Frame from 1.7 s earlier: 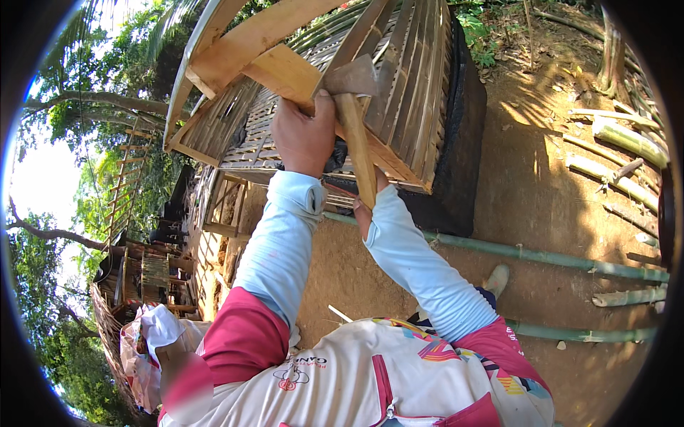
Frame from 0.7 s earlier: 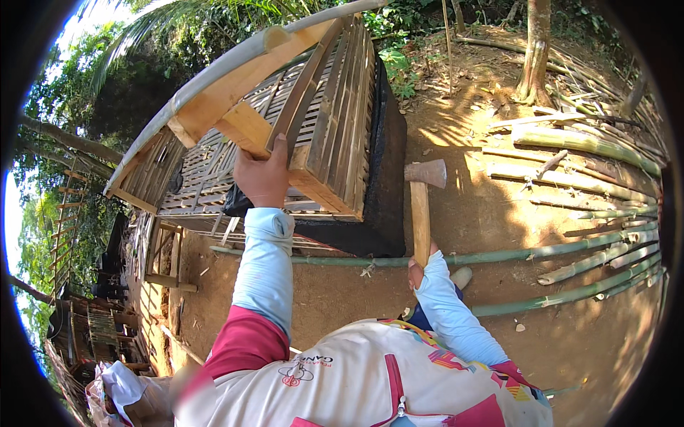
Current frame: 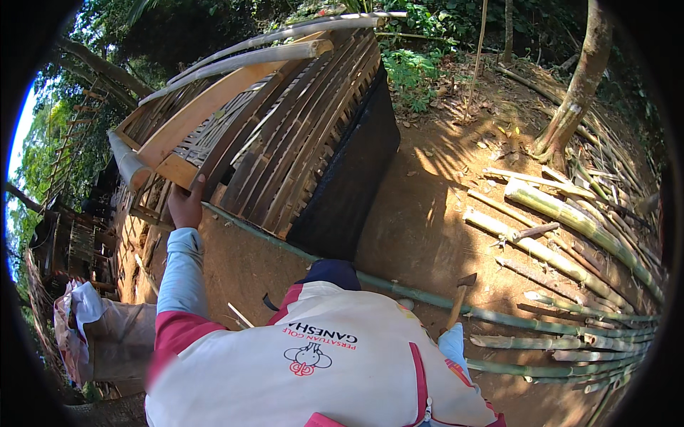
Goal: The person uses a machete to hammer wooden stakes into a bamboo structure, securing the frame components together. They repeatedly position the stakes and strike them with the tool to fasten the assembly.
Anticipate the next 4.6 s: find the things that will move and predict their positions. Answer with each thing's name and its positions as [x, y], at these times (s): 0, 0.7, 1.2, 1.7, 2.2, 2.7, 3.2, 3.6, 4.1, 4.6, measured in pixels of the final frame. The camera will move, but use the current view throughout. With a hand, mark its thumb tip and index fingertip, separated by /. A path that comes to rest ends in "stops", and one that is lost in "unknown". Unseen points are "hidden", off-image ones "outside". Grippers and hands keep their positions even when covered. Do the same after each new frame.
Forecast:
hatchet with wooden handle: [460, 299] [470, 281] [466, 264] [459, 202] [445, 146] [434, 141] [442, 126] [445, 131] [439, 120] [375, 67]
left hand: [200, 177]/[192, 176] [202, 178]/[193, 176] [197, 179]/[189, 181] [181, 204]/[179, 212] [171, 214]/[183, 226] [196, 271]/[205, 259] [354, 95]/[348, 91] [317, 53]/[297, 48] [319, 49]/[299, 49] [320, 47]/[300, 47]
right hand: [445, 332]/[455, 321] [463, 303]/[470, 290] [477, 292]/[482, 279] [481, 229]/[484, 217] [465, 168]/[462, 158] [453, 156]/[449, 147] [455, 136]/[450, 128] [466, 140]/[460, 136] [458, 126]/[453, 124] [382, 70]/[375, 76]

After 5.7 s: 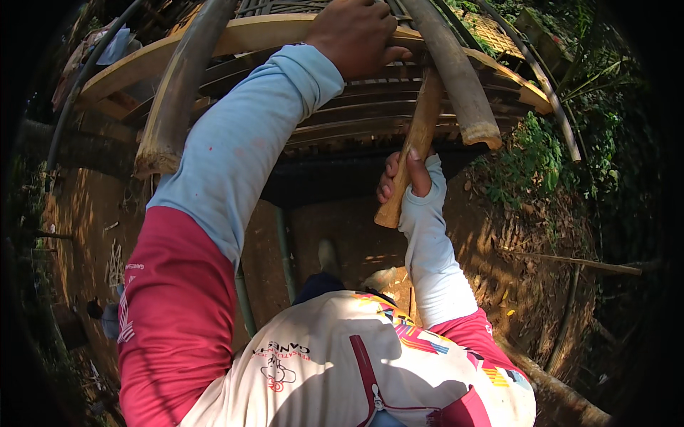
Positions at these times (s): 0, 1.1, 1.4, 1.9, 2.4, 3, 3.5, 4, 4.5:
hatchet with wooden handle: [421, 128] [416, 116] [423, 125] [425, 129] [412, 179] [411, 182] [426, 210] [423, 219] [403, 217]
left hand: [406, 50]/[384, 29] [402, 46]/[383, 28] [404, 46]/[383, 28] [399, 44]/[381, 27] [399, 44]/[380, 27] [406, 45]/[385, 24] [428, 92]/[416, 51] [407, 244]/[402, 218] [404, 262]/[387, 221]
right hand: [420, 145]/[409, 141] [409, 140]/[398, 122] [409, 139]/[400, 122] [409, 149]/[402, 132] [399, 210]/[397, 193] [398, 218]/[398, 213] [416, 248]/[417, 236] [405, 250]/[410, 239] [392, 255]/[393, 247]

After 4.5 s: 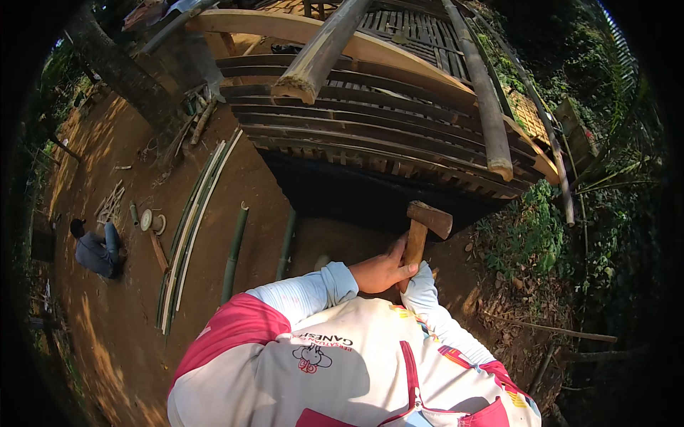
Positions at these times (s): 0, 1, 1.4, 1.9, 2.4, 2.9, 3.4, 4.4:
hatchet with wooden handle: [417, 239] [426, 240] [430, 239] [416, 244] [422, 229] [417, 227] [417, 205] [472, 127]
small metal nail: hidden [390, 266] [405, 262] [384, 230] [447, 107] hidden hidden hidden
left hand: [415, 266]/[408, 232] [392, 269]/[390, 271] [401, 263]/[403, 263] [384, 227]/[382, 226] [442, 107]/[446, 105] [461, 88]/[461, 80] [465, 88]/[465, 74] [459, 86]/[453, 82]
right hand: [398, 269]/[400, 263] [400, 263]/[403, 266] [403, 259]/[405, 266] [397, 268]/[401, 271] [406, 241]/[410, 241] [402, 233]/[406, 232] [402, 225]/[410, 218] [457, 136]/[483, 127]

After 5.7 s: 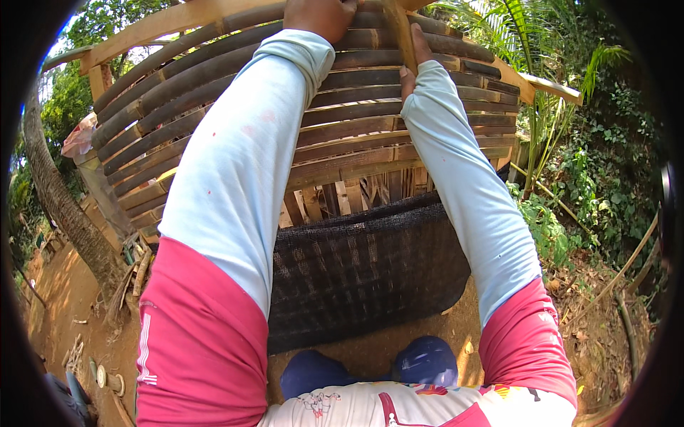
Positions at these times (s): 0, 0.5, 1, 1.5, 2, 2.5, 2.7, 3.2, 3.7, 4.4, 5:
hatchet with wooden handle: [400, 26] [414, 29] [442, 49] [436, 79] [429, 99] [414, 52] [401, 29] [400, 27] [403, 24] [409, 21] [440, 61]
left hand: [357, 4]/[345, 4] outside outside outside outside outside/[354, 1] [355, 2]/[348, 3] [348, 9]/[342, 10] [343, 5]/[339, 7] [337, 1]/[337, 4] [351, 7]/outside
right hand: [403, 52]/[420, 11] [417, 77]/[434, 35] [435, 105]/[449, 70] [432, 142]/[445, 105] [423, 155]/[438, 118] [410, 103]/[423, 75] [398, 64]/[410, 37] [399, 52]/[408, 23] [402, 51]/[411, 19] [410, 50]/[419, 13] [447, 113]/[456, 73]

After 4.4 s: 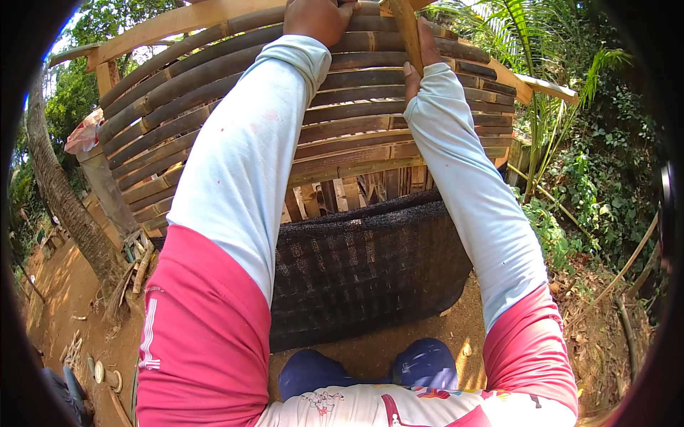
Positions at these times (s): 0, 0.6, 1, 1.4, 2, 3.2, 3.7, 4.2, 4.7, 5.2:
hatchet with wooden handle: [405, 23] [435, 62] [437, 77] [424, 65] [403, 29] [396, 29] [387, 23] [427, 144] [437, 106] [389, 23]
left hand: [337, 5]/[337, 7] [351, 10]/outside [343, 10]/outside [346, 9]/outside [321, 8]/outside [319, 12]/[316, 11] [320, 10]/[314, 8] [331, 5]/outside [332, 1]/outside [336, 1]/outside
right hand: [406, 52]/[414, 16] [442, 112]/[451, 73] [441, 135]/[449, 94] [444, 126]/[446, 80] [441, 28]/[449, 38] [434, 18]/[448, 33] [444, 34]/[442, 30] [423, 183]/[427, 179] [416, 168]/[431, 141] [402, 52]/[421, 18]

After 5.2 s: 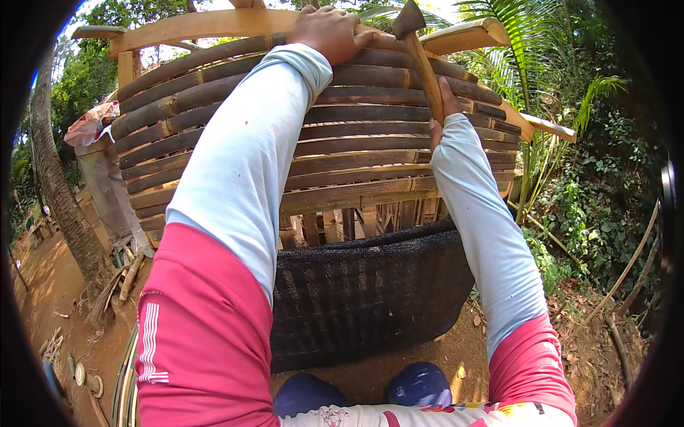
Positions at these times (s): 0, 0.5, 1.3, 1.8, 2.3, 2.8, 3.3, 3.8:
hatchet with wooden handle: [422, 64] [449, 50] [502, 45] [478, 45] [429, 69] [453, 61] [459, 60] [433, 132]
left hand: [373, 34]/[352, 20] [374, 30]/[346, 26] [372, 33]/[346, 30] [376, 30]/[349, 25] [374, 30]/[347, 25] [376, 28]/[349, 24] [369, 30]/[347, 26] [368, 47]/[352, 32]
right hand: [431, 93]/[451, 63] [455, 92]/[478, 61] [471, 92]/[497, 58] [461, 97]/[486, 60] [433, 115]/[445, 81] [435, 108]/[455, 77] [434, 114]/[454, 77] [441, 190]/[447, 153]

